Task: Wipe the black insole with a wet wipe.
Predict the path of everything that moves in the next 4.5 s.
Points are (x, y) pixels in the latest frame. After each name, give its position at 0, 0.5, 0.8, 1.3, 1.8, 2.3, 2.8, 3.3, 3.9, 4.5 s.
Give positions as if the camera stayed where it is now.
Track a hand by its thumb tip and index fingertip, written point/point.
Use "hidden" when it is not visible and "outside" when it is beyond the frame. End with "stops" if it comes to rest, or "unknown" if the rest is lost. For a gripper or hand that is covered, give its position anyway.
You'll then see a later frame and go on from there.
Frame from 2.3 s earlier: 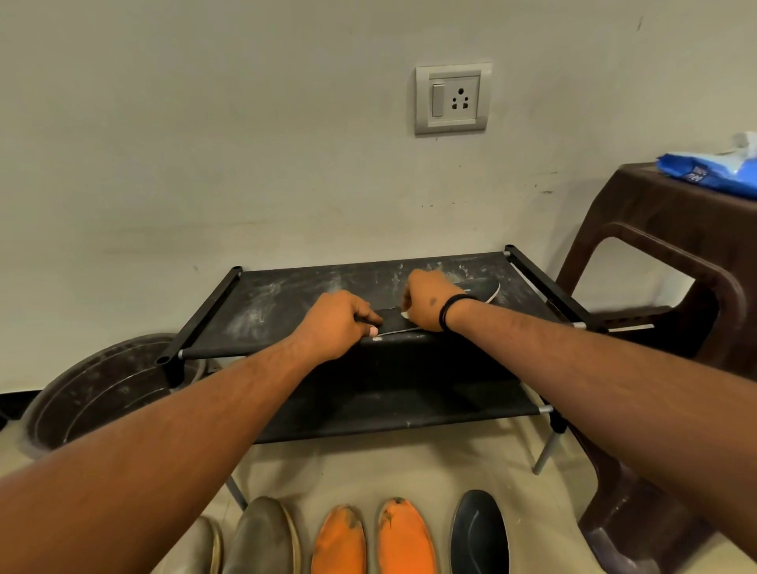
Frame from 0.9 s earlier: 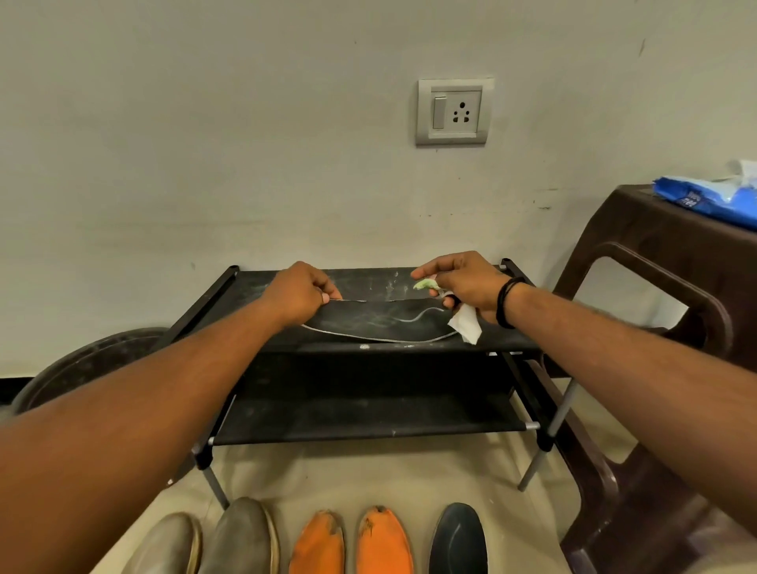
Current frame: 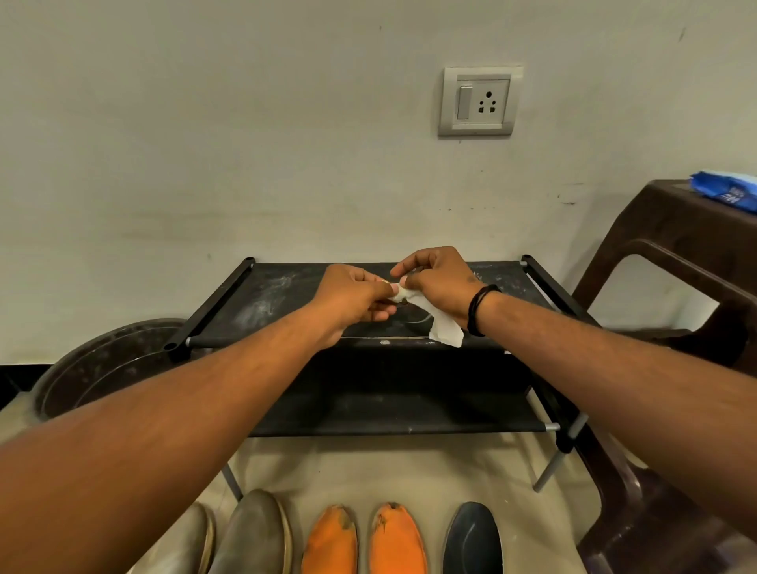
black insole with white edge: (378, 328) (378, 328) (378, 328) (391, 326) (393, 323) (389, 321) (388, 322) (387, 319) (387, 318) (393, 322)
white wet wipe: (432, 312) (458, 325) (441, 316) (448, 341) (461, 330) (455, 323) (398, 319) (396, 327) (396, 322) (415, 317)
left hand: (393, 293)/(389, 293) (409, 279)/(383, 300) (387, 285)/(387, 289) (383, 322)/(387, 315) (394, 334)/(386, 327) (399, 333)/(382, 327) (401, 328)/(384, 333) (401, 328)/(386, 329) (401, 327)/(385, 329) (377, 321)/(385, 321)
right hand: (407, 282)/(397, 278) (407, 289)/(407, 290) (403, 285)/(402, 293) (405, 299)/(404, 309) (410, 301)/(413, 309) (402, 303)/(399, 301) (401, 314)/(400, 317) (403, 320)/(400, 322) (400, 318)/(396, 319) (413, 315)/(409, 316)

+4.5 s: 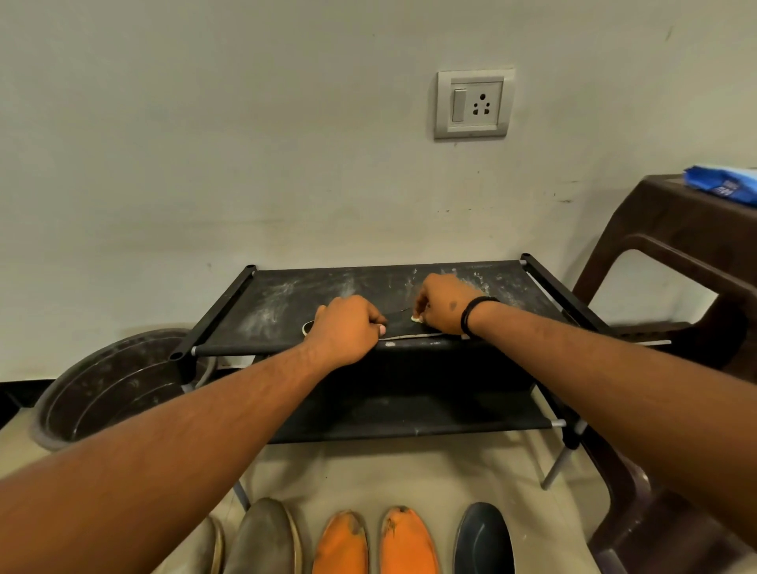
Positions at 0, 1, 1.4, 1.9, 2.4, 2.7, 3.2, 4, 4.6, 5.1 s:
black insole with white edge: (396, 324) (379, 327) (373, 327) (385, 325) (377, 326) (385, 327) (378, 325) (383, 325) (379, 326) (386, 326)
white wet wipe: (418, 318) (402, 322) (394, 329) (409, 314) (390, 330) (410, 321) (392, 334) (407, 327) (395, 338) (416, 323)
left hand: (380, 324)/(388, 324) (354, 320)/(361, 315) (357, 318)/(362, 315) (375, 321)/(364, 320) stops
right hand: (416, 317)/(412, 318) (413, 312)/(403, 319) (402, 322)/(391, 327) (410, 312)/(407, 312) (400, 322)/(395, 327) (413, 314)/(408, 319) (408, 324)/(398, 332) (413, 314)/(407, 321) (409, 326)/(397, 335) (423, 315)/(416, 321)

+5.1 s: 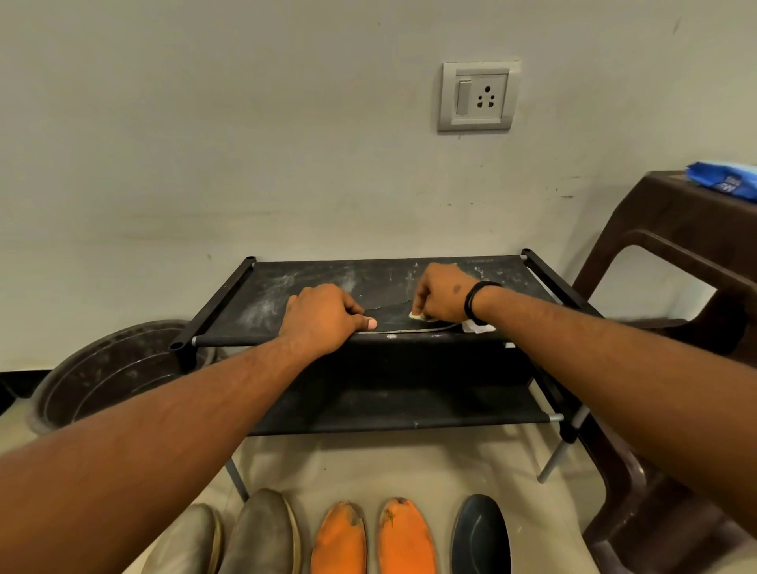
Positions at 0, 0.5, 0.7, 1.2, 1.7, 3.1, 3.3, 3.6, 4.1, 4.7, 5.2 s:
black insole with white edge: (388, 318) (387, 318) (380, 317) (387, 317) (393, 315) (375, 311) (376, 311) (374, 308) (371, 310) (377, 310) (378, 310)
white wet wipe: (418, 316) (421, 310) (397, 326) (408, 307) (465, 291) (391, 313) (406, 309) (388, 316) (382, 319) (413, 307) (420, 298)
left hand: (376, 312)/(365, 311) (376, 313)/(365, 312) (376, 313)/(365, 310) (375, 313)/(365, 310) (372, 317)/(361, 306) (384, 319)/(375, 320) (385, 317)/(377, 320) (374, 313)/(374, 318) (371, 313)/(373, 320) stops
right hand: (424, 309)/(418, 315) (424, 305)/(420, 311) (409, 321)/(399, 326) (413, 304)/(407, 303) (416, 270)/(410, 265) (393, 305)/(394, 308) (407, 301)/(407, 303) (398, 311)/(397, 315) (389, 315)/(386, 319) (417, 298)/(417, 300) (420, 296)/(423, 297)

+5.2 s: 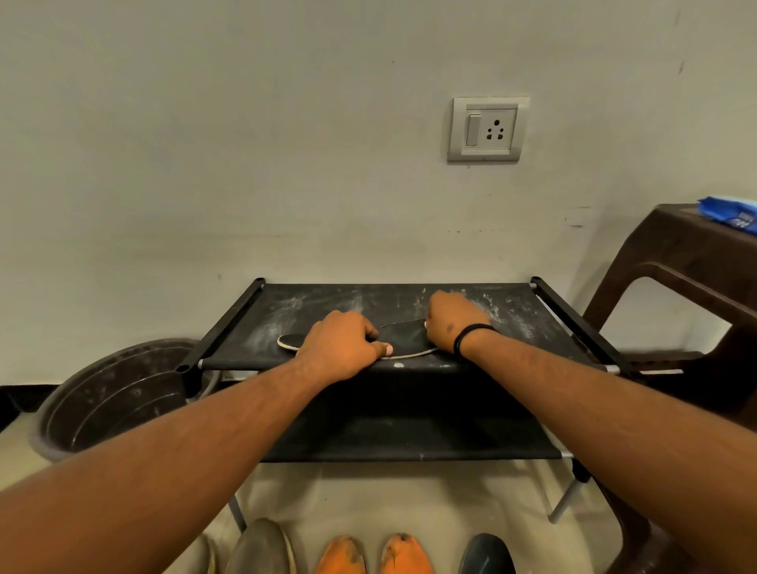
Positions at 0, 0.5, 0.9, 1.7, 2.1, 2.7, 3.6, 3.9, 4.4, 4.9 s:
white wet wipe: (427, 324) (421, 329) (412, 337) (410, 328) (429, 327) (415, 325) (410, 344) (404, 334) (439, 332) (418, 346)
left hand: (390, 347)/(376, 350) (389, 346)/(376, 347) (388, 346)/(375, 345) (388, 342)/(375, 348) (381, 339)/(374, 351) (402, 353)/(376, 319) (400, 353)/(373, 310) (390, 354)/(374, 310) (385, 355)/(374, 313) (385, 356)/(376, 316)
right hand: (428, 323)/(430, 324) (433, 321)/(429, 321) (417, 337)/(421, 342) (416, 326)/(416, 324) (437, 320)/(437, 319) (425, 319)/(424, 317) (422, 337)/(421, 337) (407, 330)/(405, 334) (440, 323)/(440, 325) (425, 337)/(423, 342)

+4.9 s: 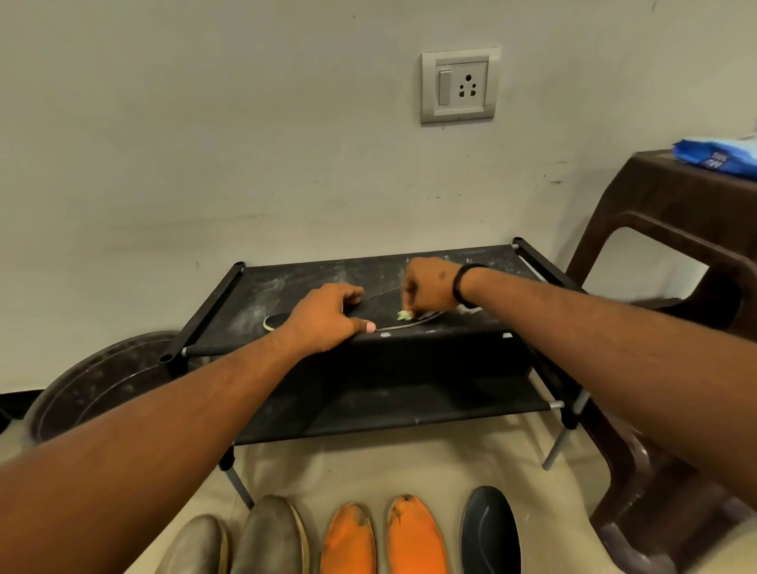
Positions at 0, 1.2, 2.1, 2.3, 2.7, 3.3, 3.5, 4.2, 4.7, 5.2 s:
white wet wipe: (406, 315) (378, 315) (435, 296) (430, 304) (403, 294) (414, 309) (371, 320) (368, 306) (424, 305) (405, 307)
right hand: (412, 306)/(411, 310) (388, 304)/(383, 312) (440, 292)/(438, 297) (439, 291)/(435, 298) (414, 289)/(405, 285) (416, 297)/(415, 301) (378, 317)/(376, 320) (382, 303)/(375, 311) (425, 295)/(424, 298) (412, 299)/(411, 303)

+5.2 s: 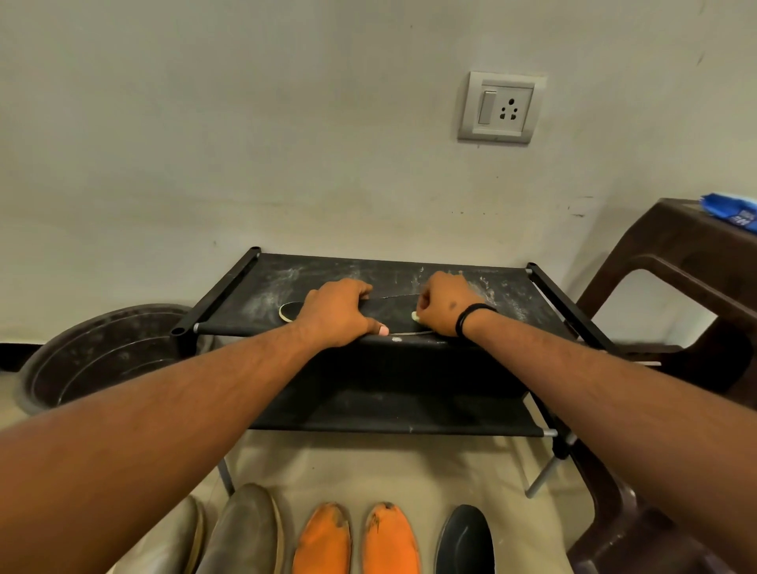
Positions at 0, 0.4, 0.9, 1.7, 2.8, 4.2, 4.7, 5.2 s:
black insole with white edge: (381, 311) (382, 311) (376, 313) (381, 312) (374, 315) stops
white wet wipe: (416, 316) (439, 306) (384, 303) (434, 309) (421, 307) (388, 311) (382, 310) (424, 316)
left hand: (391, 328)/(371, 284) (390, 330)/(372, 281) (388, 329)/(368, 284) (392, 329)/(367, 279) (320, 304)/(335, 302) (323, 301)/(335, 298) (336, 307)/(340, 303) (336, 308)/(339, 305)
right hand: (424, 309)/(422, 313) (449, 303)/(449, 294) (403, 295)/(403, 296) (434, 307)/(437, 311) (428, 300)/(428, 301) (397, 306)/(397, 309) (401, 302)/(390, 308) (430, 309)/(433, 312)

